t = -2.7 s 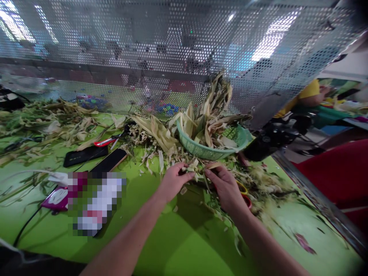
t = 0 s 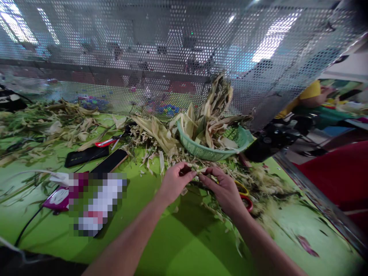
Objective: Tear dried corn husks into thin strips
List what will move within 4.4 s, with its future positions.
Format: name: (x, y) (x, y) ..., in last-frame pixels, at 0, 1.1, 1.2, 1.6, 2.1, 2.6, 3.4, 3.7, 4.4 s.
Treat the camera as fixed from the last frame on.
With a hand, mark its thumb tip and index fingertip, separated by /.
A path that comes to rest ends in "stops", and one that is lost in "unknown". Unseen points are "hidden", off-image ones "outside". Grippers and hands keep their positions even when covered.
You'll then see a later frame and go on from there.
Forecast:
left hand: (200, 173)/(196, 174) (196, 171)/(193, 163) (195, 173)/(193, 163) (190, 170)/(191, 162) (196, 171)/(191, 173) (199, 173)/(196, 170) (195, 174)/(196, 170) (201, 174)/(197, 172) (202, 176)/(201, 172)
right hand: (200, 174)/(203, 177) (202, 174)/(202, 174) (202, 174)/(202, 175) (199, 174)/(201, 176) (199, 175)/(200, 177) (199, 174)/(199, 174) (201, 176)/(199, 173) (198, 175)/(195, 174) (206, 169)/(207, 172)

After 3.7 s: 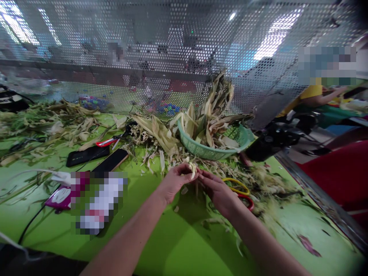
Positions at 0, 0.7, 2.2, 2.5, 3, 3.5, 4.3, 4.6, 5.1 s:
small bundle of thin corn husk strips: (194, 171) (201, 171) (199, 168) stops
left hand: (201, 173)/(197, 171) (202, 175)/(201, 171) (194, 168)/(195, 173) (192, 166)/(194, 171) (197, 170)/(194, 171) (196, 169)/(192, 170) (197, 169)/(193, 171) (201, 172)/(197, 173) (202, 175)/(196, 175)
right hand: (199, 175)/(196, 173) (207, 169)/(207, 172) (197, 178)/(196, 172) (198, 177)/(193, 172) (195, 179)/(195, 179) (197, 176)/(198, 172) (203, 173)/(202, 174) stops

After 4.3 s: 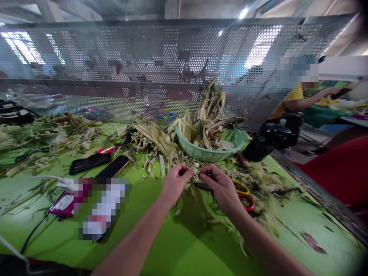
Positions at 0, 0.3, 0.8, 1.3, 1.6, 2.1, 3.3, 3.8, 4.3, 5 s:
small bundle of thin corn husk strips: (195, 169) (197, 171) (196, 171) (195, 169) (184, 169) (186, 173) (167, 159) (148, 144) (152, 109) hidden
left hand: (195, 169)/(192, 173) (199, 172)/(195, 174) (200, 174)/(195, 176) (195, 173)/(194, 170) (186, 165)/(182, 162) (190, 168)/(185, 168) (172, 157)/(170, 156) (153, 142)/(152, 144) (144, 100)/(144, 101) (194, 164)/(197, 157)
right hand: (201, 173)/(201, 174) (204, 172)/(202, 170) (202, 172)/(201, 172) (205, 170)/(202, 172) (190, 180)/(190, 175) (189, 184)/(191, 182) (185, 187)/(186, 189) (178, 207)/(175, 209) (179, 203)/(176, 206) (185, 211)/(179, 211)

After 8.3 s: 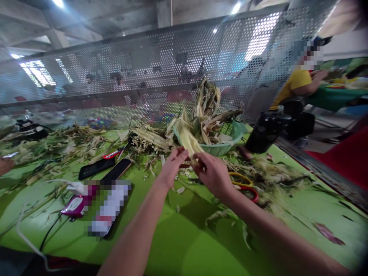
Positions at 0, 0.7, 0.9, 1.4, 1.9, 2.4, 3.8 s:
large dried corn husk: (188, 140) (195, 166) (194, 167) (195, 170) (193, 168) (193, 172) (196, 165)
left hand: (188, 151)/(188, 149) (198, 164)/(197, 158) (192, 157)/(192, 154) (189, 161)/(191, 160) (189, 158)/(188, 158) (188, 160)/(188, 161) (191, 164)/(192, 160)
right hand: (194, 165)/(194, 162) (201, 154)/(203, 147) (199, 156)/(201, 150) (202, 155)/(205, 155) (210, 148)/(213, 143) (229, 138)/(229, 142) (205, 152)/(209, 154)

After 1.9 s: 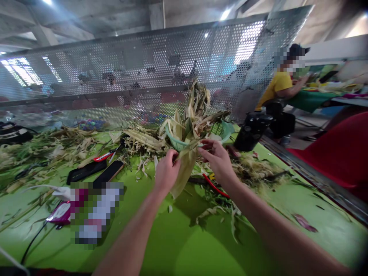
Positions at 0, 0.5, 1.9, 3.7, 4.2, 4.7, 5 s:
large dried corn husk: (185, 167) (184, 171) (187, 164) (174, 161) (175, 160) (177, 160) (179, 159)
left hand: (180, 158)/(179, 158) (179, 160)/(180, 160) (182, 164)/(183, 160) (173, 152)/(171, 154) (176, 155)/(175, 151) (179, 155)/(178, 151) (182, 156)/(181, 153)
right hand: (200, 147)/(203, 143) (216, 137)/(217, 141) (195, 151)/(199, 154) unknown

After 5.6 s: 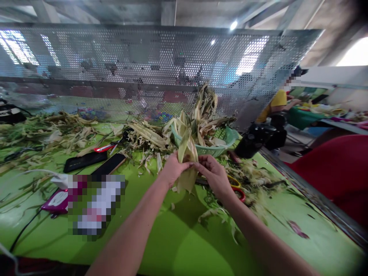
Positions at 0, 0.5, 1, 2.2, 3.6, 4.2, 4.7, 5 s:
large dried corn husk: (187, 159) (187, 155) (188, 151) (185, 152) (183, 145) (188, 150) (189, 150) (192, 146)
left hand: (198, 162)/(191, 154) (195, 160)/(189, 153) (194, 163)/(189, 156) (194, 163)/(188, 157) (188, 153)/(185, 150) (193, 161)/(189, 155) (194, 163)/(191, 156) (193, 163)/(192, 157)
right hand: (195, 164)/(196, 162) (196, 164)/(199, 160) (192, 170)/(195, 164) (195, 165)/(196, 167) (210, 155)/(212, 157) (195, 163)/(197, 164) stops

